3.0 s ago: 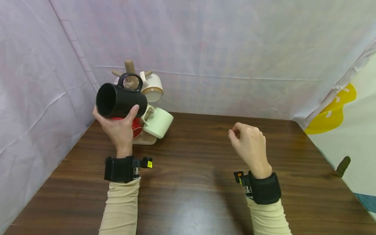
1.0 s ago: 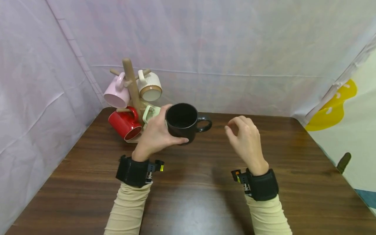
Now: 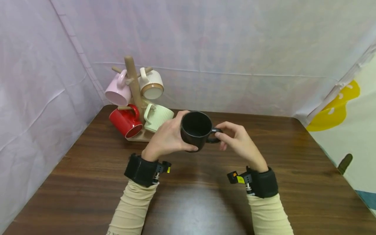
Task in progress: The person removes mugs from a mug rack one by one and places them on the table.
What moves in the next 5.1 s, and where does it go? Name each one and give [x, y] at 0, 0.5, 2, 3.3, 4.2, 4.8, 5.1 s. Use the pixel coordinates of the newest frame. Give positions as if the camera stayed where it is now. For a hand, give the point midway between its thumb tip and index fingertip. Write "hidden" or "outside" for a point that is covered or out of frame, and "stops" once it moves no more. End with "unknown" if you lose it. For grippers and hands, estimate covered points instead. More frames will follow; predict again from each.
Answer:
black mug: [196, 130] [198, 132] [237, 110] [274, 113] [276, 125] [282, 130] [282, 132]
left hand: [193, 131] [195, 133] [180, 133] [178, 135] stops
right hand: [213, 134] [214, 138] [254, 120] [285, 123] [284, 133] [286, 139] [285, 141]

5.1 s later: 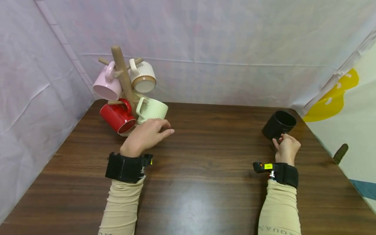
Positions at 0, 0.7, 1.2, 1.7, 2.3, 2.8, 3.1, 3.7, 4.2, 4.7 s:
left hand: [171, 130] [171, 130] [170, 130] [170, 130] [170, 131] [171, 130] [171, 130] [170, 130] [168, 130] [158, 119]
right hand: [282, 134] [281, 133] [280, 134] [281, 134] [298, 126] [272, 114] [257, 120] [241, 135] stops

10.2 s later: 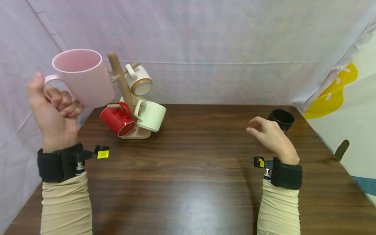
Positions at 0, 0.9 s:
pink mug: [84, 78] [115, 88]
left hand: [49, 93] [81, 101]

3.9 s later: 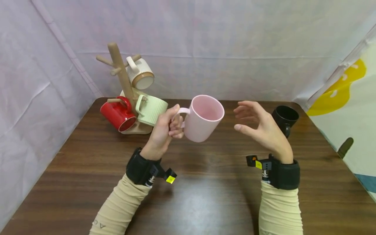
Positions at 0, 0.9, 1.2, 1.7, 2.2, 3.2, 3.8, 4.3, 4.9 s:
pink mug: [203, 118] [212, 127] [213, 128] [216, 129] [223, 128] [232, 125] [236, 123] [240, 121] [251, 115]
left hand: [173, 117] [185, 124] [186, 125] [188, 126] [194, 123] [192, 131] [182, 134] [177, 136] [178, 138]
right hand: [234, 116] [219, 120] [219, 120] [221, 119] [226, 121] [237, 117] [241, 115] [246, 113] [255, 109]

